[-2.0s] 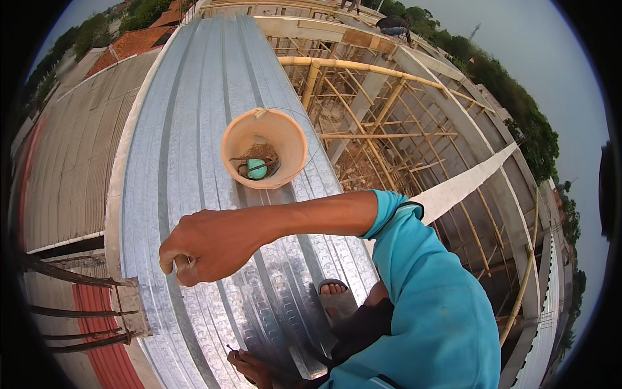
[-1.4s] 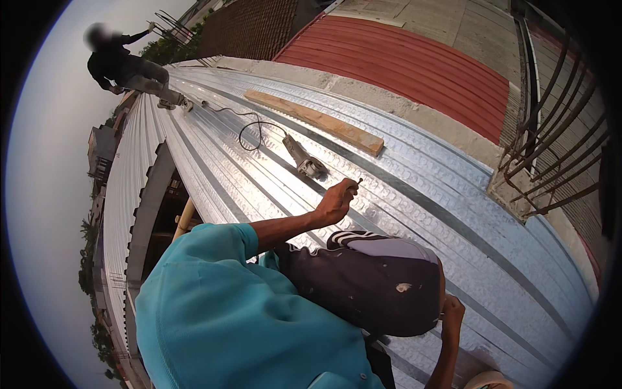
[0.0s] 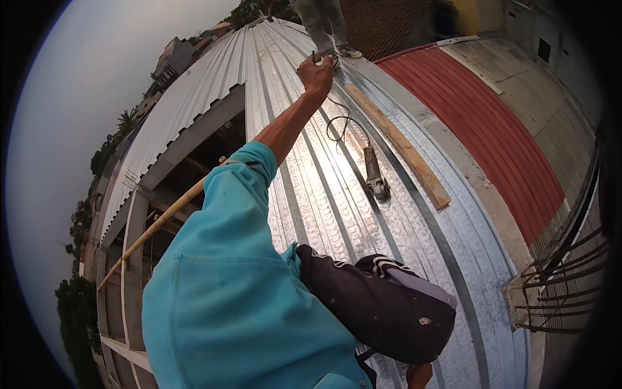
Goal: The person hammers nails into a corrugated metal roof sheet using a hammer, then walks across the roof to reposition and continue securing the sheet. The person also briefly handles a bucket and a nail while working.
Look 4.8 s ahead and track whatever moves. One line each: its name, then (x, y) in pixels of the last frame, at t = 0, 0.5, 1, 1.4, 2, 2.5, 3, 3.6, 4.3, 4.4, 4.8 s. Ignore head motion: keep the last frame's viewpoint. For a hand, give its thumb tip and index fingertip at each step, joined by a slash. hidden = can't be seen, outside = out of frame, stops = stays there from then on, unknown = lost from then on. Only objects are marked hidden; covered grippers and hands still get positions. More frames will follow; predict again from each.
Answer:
wooden-handled hammer: hidden hidden hidden (320, 9) (415, 84) (440, 361) (458, 382) (454, 350) (463, 344) (467, 355) (461, 354)
long dark nail: (313, 57) (288, 53) (283, 46) hidden hidden hidden (469, 334) stops
left hand: (330, 60)/(326, 56) (306, 50)/(294, 52) (303, 39)/(281, 46) (336, 15)/(317, 15) (410, 97)/(411, 106) (441, 350)/(434, 341) (464, 332)/(459, 335) (463, 329)/(458, 327) stops
right hand: (412, 361)/(416, 359) (415, 366)/(420, 363) (414, 368)/(423, 366) (418, 367)/(426, 366) (424, 368)/(437, 363) (428, 365)/(439, 364) (442, 370)/(442, 367) (436, 339)/(436, 349) (442, 331)/(447, 345) (445, 336)/(449, 352) (445, 335)/(442, 338)

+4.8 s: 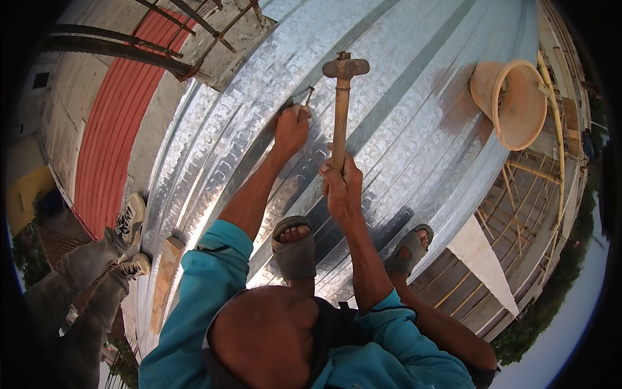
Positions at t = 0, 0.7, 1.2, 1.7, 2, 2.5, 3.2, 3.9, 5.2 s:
wooden-handled hammer: (341, 109) (376, 114) (322, 117) (336, 113) (348, 117) (337, 113) (362, 103) (366, 101) (329, 111)
right hand: (322, 161)/(327, 149) (327, 161)/(358, 142) (314, 156)/(331, 136) (323, 156)/(345, 135) (330, 161)/(351, 142) (319, 154)/(345, 133) (342, 152)/(358, 136) (342, 150)/(364, 133) (325, 149)/(346, 130)

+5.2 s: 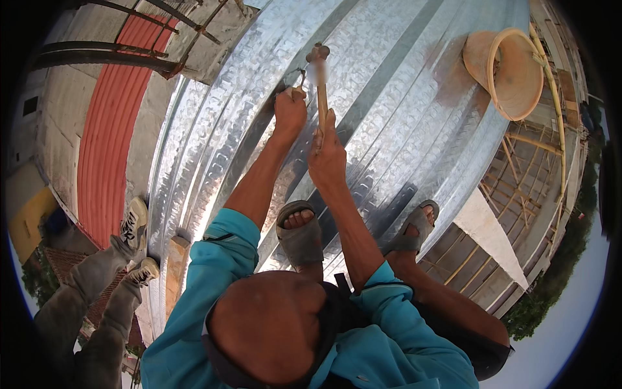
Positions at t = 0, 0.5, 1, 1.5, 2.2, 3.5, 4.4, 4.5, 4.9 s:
wooden-handled hammer: (322, 91) (322, 88) (411, 91) (362, 87) (439, 35) (475, 130) (467, 128) (468, 134) (466, 133)
long dark nail: (302, 79) (302, 79) (302, 80) (306, 88) (220, 116) (156, 101) stops
left hand: (297, 91)/(303, 98) (297, 90)/(303, 99) (297, 93)/(304, 102) (301, 99)/(302, 105) (225, 132)/(228, 133) (154, 113)/(158, 120) (157, 107)/(160, 114) stops
right hand: (321, 131)/(340, 109) (320, 135)/(337, 112) (345, 134)/(373, 116) (345, 132)/(366, 113) (426, 64)/(435, 72) (476, 171)/(483, 170) (471, 172)/(480, 170) (471, 173)/(480, 171) (470, 177)/(479, 174)

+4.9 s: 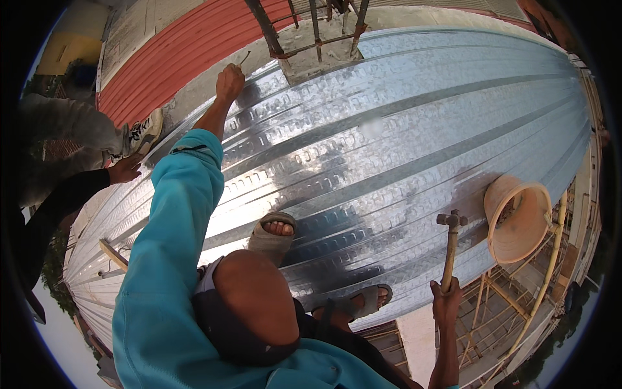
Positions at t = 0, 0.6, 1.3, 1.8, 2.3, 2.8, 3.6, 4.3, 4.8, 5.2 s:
wooden-handled hammer: (451, 249) (448, 256) (444, 258) (442, 259) (432, 213) (415, 186) (365, 152) (346, 152) (389, 155) (388, 156)
long dark nail: (244, 58) (251, 59) (249, 50) (245, 50) (245, 55) (271, 76) (348, 131) (346, 131) (352, 130) (352, 130)
left hand: (240, 65)/(236, 72) (244, 63)/(240, 70) (240, 57)/(237, 64) (238, 57)/(233, 66) (238, 62)/(235, 71) (270, 95)/(269, 105) (341, 139)/(336, 142) stops
right hand: (433, 285)/(442, 286) (430, 291)/(439, 292) (429, 292)/(439, 293) (424, 294)/(433, 297) (423, 252)/(434, 251) (406, 221)/(407, 221) (352, 182)/(361, 176) (337, 178)/(358, 168) (356, 181)/(381, 176) (350, 179)/(375, 173)

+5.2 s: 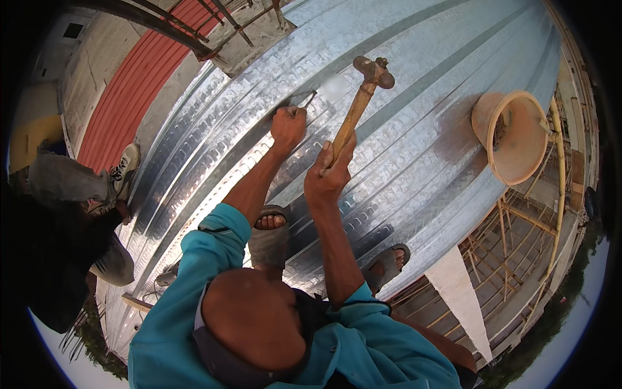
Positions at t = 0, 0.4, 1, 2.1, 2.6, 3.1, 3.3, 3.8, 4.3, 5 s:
wooden-handled hammer: (355, 112) (321, 123) (464, 96) (569, 249) (564, 214) (508, 156) (516, 152) (509, 167) stops
long dark nail: (310, 100) (305, 104) (340, 134) (344, 115) (327, 50) (410, 198) (405, 214) (401, 215) (396, 213) (407, 210)
left hand: (301, 110)/(300, 120) (301, 111)/(299, 121) (327, 144)/(328, 144) (356, 163)/(351, 163) (333, 78)/(333, 85) (413, 210)/(406, 206) (407, 222)/(400, 216) (403, 225)/(400, 216) (399, 222)/(390, 216) (407, 220)/(400, 217)
right hand: (320, 148)/(343, 133) (317, 148)/(334, 132) (471, 138)/(478, 130) (560, 280)/(557, 275) (559, 236)/(557, 237) (505, 164)/(503, 167) (513, 173)/(516, 165) (491, 185)/(486, 193) (488, 179)/(479, 182) (493, 175)/(486, 179)

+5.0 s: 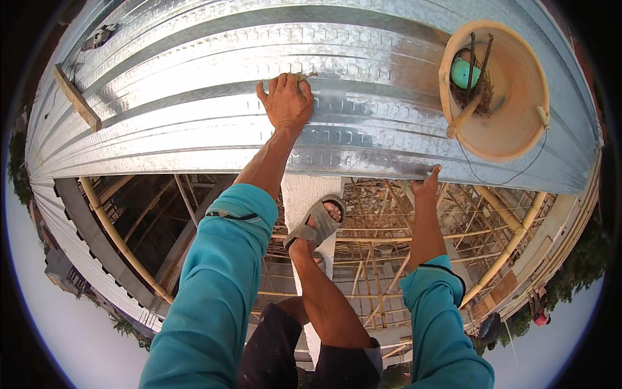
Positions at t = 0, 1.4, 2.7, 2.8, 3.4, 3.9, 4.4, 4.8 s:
long dark nail: (310, 75) hidden hidden hidden hidden hidden (215, 14) outside
corrugated silver metal roof sheet: (301, 63) (301, 11) (306, 8) (305, 8) (305, 8) (302, 13) stops
left hand: (300, 82)/(298, 81) (207, 163)/(214, 152) (212, 159)/(217, 144) (209, 161)/(214, 145) (213, 159)/(219, 144) (186, 182)/(188, 175) (222, 23)/(230, 23) outside
right hand: (440, 165)/(429, 169) (442, 162)/(431, 156) (443, 162)/(429, 157) (443, 164)/(429, 158) (442, 160)/(429, 157) (424, 173)/(434, 171) outside outside

